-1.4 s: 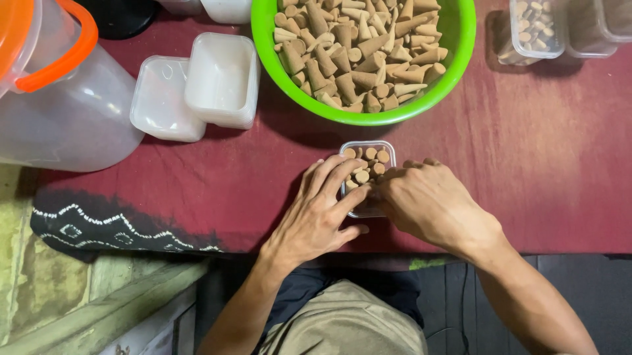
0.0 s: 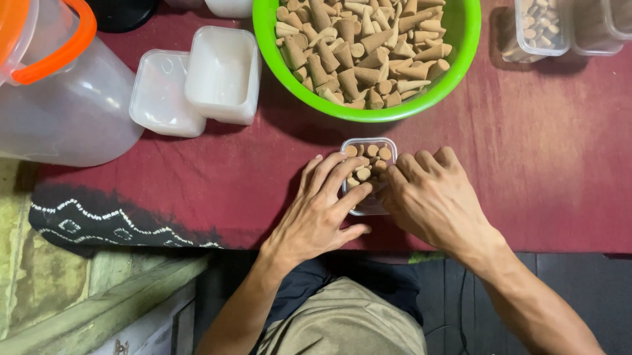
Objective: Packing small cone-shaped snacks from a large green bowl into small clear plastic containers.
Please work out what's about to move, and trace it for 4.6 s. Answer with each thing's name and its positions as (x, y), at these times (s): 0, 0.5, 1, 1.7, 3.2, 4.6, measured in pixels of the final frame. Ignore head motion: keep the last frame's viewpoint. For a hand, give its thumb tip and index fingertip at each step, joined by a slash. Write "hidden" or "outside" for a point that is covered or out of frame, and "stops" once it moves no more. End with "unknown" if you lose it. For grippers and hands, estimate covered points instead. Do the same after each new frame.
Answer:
left hand: (362, 226)/(372, 186) (365, 231)/(372, 188) (367, 231)/(373, 188) (368, 232)/(374, 189) (369, 230)/(375, 188) (341, 186)/(366, 129)
right hand: (393, 195)/(401, 183) (396, 194)/(405, 186) (395, 196)/(402, 186) (390, 199)/(392, 156) (386, 199)/(376, 135) (415, 148)/(423, 100)

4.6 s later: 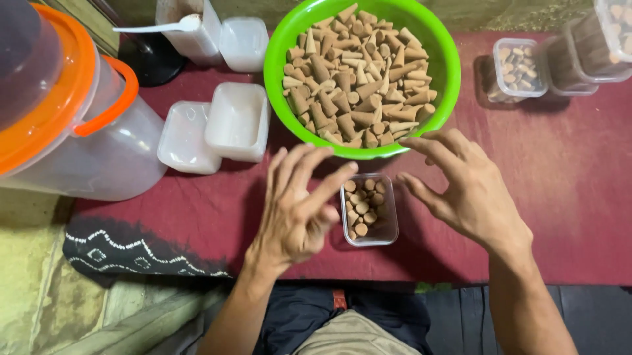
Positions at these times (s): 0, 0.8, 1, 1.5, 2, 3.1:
left hand: (331, 216)/(354, 167) (337, 49)/(336, 47) (324, 50)/(329, 38) (329, 55)/(328, 51) (324, 35)/(326, 29) (328, 21)/(337, 5)
right hand: (401, 183)/(404, 141) (371, 58)/(372, 47) (357, 50)/(355, 44) (353, 59)/(360, 56) (353, 69)/(360, 53) (359, 31)/(350, 36)

